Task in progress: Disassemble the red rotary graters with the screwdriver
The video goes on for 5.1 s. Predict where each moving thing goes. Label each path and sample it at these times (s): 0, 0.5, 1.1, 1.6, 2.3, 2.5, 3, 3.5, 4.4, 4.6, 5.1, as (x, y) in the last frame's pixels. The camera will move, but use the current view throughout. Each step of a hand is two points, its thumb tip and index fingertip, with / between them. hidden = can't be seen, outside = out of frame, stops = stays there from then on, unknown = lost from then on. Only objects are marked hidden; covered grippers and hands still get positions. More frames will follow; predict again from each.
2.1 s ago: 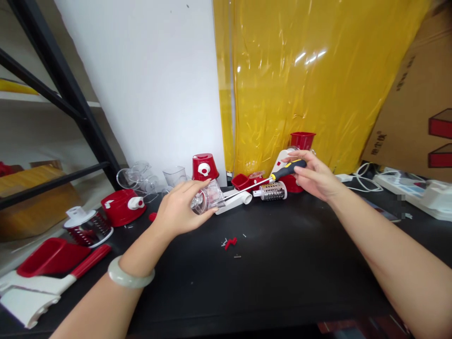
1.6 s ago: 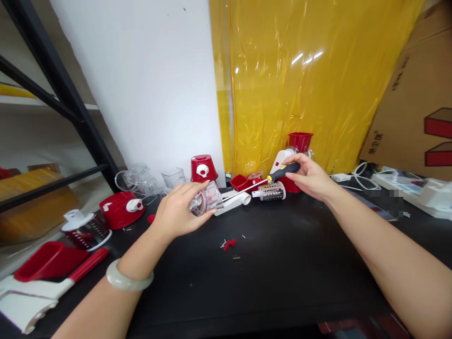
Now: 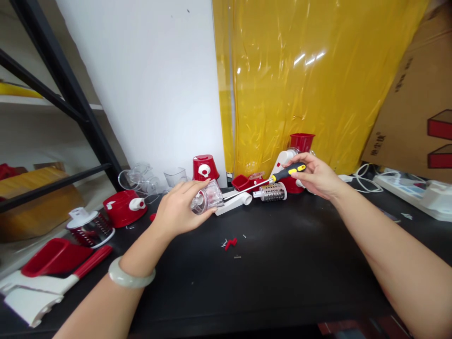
black and yellow screwdriver: (273, 178) (285, 180) (293, 164) (283, 165) (276, 170) (275, 170) (273, 173) (274, 173) (278, 176) (278, 177) (278, 173)
clear plastic grater housing: (208, 197) (213, 194) (220, 188) (221, 199) (216, 200) (215, 201) (214, 202) (216, 204) stops
left hand: (212, 208)/(209, 183) (208, 198)/(231, 200) (221, 198)/(227, 175) (222, 209)/(224, 182) (220, 211)/(219, 182) (219, 211)/(220, 183) (218, 213)/(219, 184) (220, 215)/(221, 186) stops
right hand: (292, 174)/(295, 163) (300, 164)/(301, 155) (316, 149)/(315, 150) (310, 152)/(312, 152) (303, 155)/(300, 159) (300, 161)/(297, 157) (301, 160)/(294, 159) (294, 168)/(300, 158) (308, 150)/(298, 165) (297, 158)/(299, 167) (308, 151)/(299, 162)

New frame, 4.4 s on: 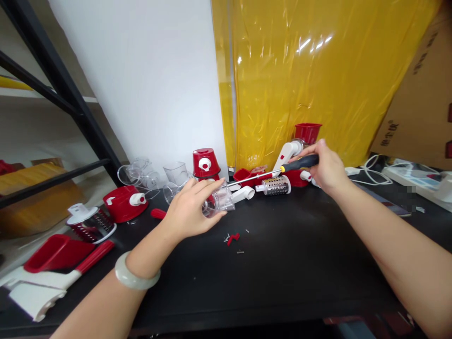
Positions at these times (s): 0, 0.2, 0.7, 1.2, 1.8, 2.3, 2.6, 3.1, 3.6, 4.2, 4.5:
right hand: (315, 140)/(303, 156) (303, 148)/(304, 158) (315, 140)/(305, 153) (316, 144)/(308, 147) (315, 144)/(306, 150) (303, 156)/(308, 146) (305, 144)/(301, 153) (307, 155)/(310, 150) (312, 142)/(305, 156) (316, 139)/(309, 147) (312, 140)/(307, 157)

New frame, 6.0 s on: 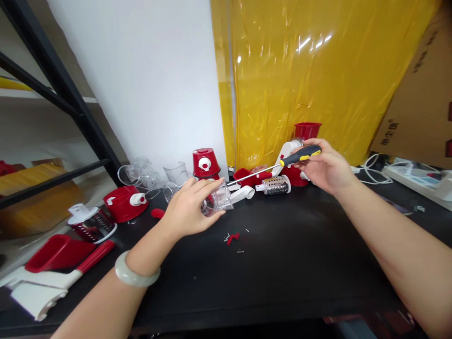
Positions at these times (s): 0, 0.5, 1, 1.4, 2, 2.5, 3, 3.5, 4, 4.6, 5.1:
black and yellow screwdriver: (282, 163) (283, 163) (282, 163) (280, 162) (280, 164) (281, 167) (282, 164) (286, 168) (277, 185) (280, 186) (284, 199)
clear plastic grater housing: (216, 199) (216, 199) (216, 198) (215, 198) (215, 198) (215, 198) (215, 199) (202, 181) (199, 186) (207, 189) (199, 185)
left hand: (220, 209)/(223, 181) (220, 209)/(222, 181) (220, 209)/(223, 180) (219, 208)/(222, 180) (220, 208)/(222, 179) (219, 208)/(221, 179) (219, 208)/(223, 180) (206, 194)/(233, 192) (212, 202)/(230, 191) (206, 202)/(208, 177) (203, 197)/(186, 169)
right hand: (308, 150)/(309, 145) (309, 152)/(313, 147) (304, 156)/(310, 145) (303, 151)/(309, 146) (298, 157)/(306, 148) (301, 149)/(299, 154) (302, 150)/(306, 146) (304, 150)/(307, 147) (287, 165)/(286, 162) (289, 168)/(290, 166) (297, 193)/(296, 187)

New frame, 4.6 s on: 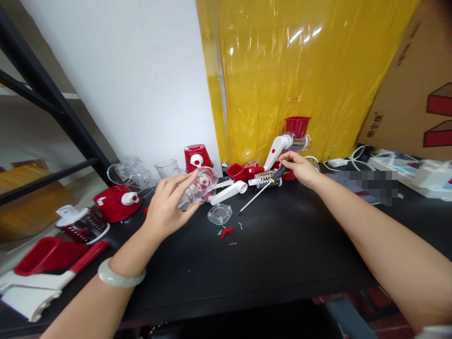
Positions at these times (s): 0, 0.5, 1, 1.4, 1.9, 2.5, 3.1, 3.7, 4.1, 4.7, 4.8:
black and yellow screwdriver: (270, 181) (274, 193) (276, 199) (273, 199) stops
clear plastic grater housing: (198, 186) (190, 182) (169, 176) (118, 167) (120, 165) (129, 168) (152, 172) stops
clear round plastic cover: (220, 214) (220, 214) (220, 214) (220, 214) (218, 216) (220, 196) (242, 164) (247, 152) (249, 160) stops
left hand: (198, 199)/(198, 175) (195, 194)/(176, 167) (162, 178)/(150, 170) (104, 173)/(96, 174) (105, 174)/(102, 172) (114, 177)/(110, 169) (136, 175)/(131, 169) (141, 176)/(133, 169) stops
right hand: (279, 162)/(280, 161) (287, 186)/(287, 181) (291, 198)/(286, 190) (273, 181)/(275, 177) (221, 212)/(230, 209) (223, 196)/(231, 203) (242, 165)/(247, 178) (250, 150)/(258, 157) (249, 161)/(252, 157) (250, 163)/(251, 161) (251, 159)/(253, 157)

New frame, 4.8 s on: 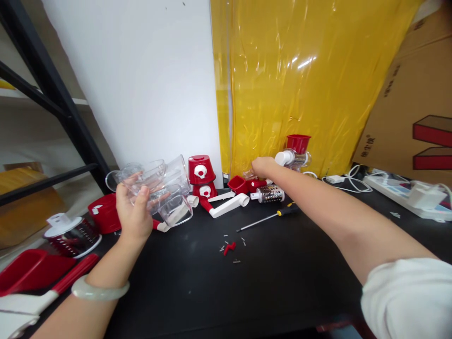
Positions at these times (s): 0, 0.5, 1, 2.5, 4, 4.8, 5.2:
clear plastic grater housing: (161, 183) (161, 182) (162, 182) (140, 171) (183, 194) stops
clear round plastic cover: (249, 174) (256, 175) (240, 185) hidden hidden hidden hidden
white crank with red grip: (229, 205) (229, 205) (229, 205) (229, 205) (226, 208) (240, 207) (234, 205)
left hand: (149, 188)/(141, 177) (149, 188)/(140, 177) (151, 187)/(142, 177) (146, 180)/(125, 174) (190, 203)/(169, 195) (224, 221)/(224, 194) (229, 217)/(226, 210)
right hand: (254, 172)/(255, 170) (260, 171)/(261, 168) (243, 180)/(249, 184) (226, 200)/(230, 199) (237, 204)/(230, 204) (246, 200)/(237, 195) (255, 197)/(249, 185)

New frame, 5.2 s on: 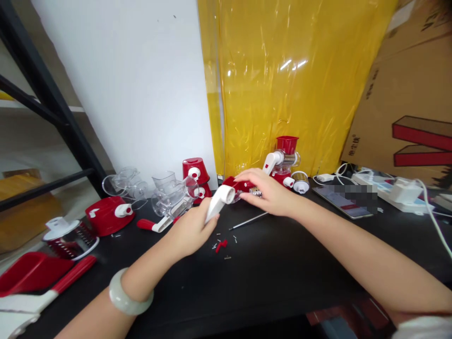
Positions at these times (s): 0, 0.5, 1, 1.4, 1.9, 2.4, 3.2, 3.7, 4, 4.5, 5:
black and yellow screwdriver: (260, 216) (269, 213) (271, 211) (263, 193) (258, 198) (258, 197) (257, 195) (256, 196) (256, 196) (256, 196) (260, 202)
white crank with red grip: (215, 205) (198, 212) (198, 224) (195, 221) (196, 221) (196, 222) (196, 221) (196, 221) (196, 221) (196, 221) (197, 225)
left hand: (219, 217)/(217, 211) (209, 210)/(203, 208) (209, 219)/(206, 212) (205, 215)/(203, 206) (204, 213)/(200, 207) (204, 214)/(201, 209) (204, 213)/(200, 208) (205, 214)/(200, 208) (205, 213)/(200, 208) (204, 214)/(201, 207) (206, 216)/(204, 210)
right hand: (242, 198)/(236, 187) (281, 216)/(274, 204) (280, 214)/(278, 210) (270, 197)/(271, 193) (265, 201)/(265, 197) (266, 201)/(265, 197) (265, 198)/(264, 194) (265, 199)/(263, 195) (264, 199)/(263, 195) (263, 200)/(262, 195) (264, 205)/(268, 205)

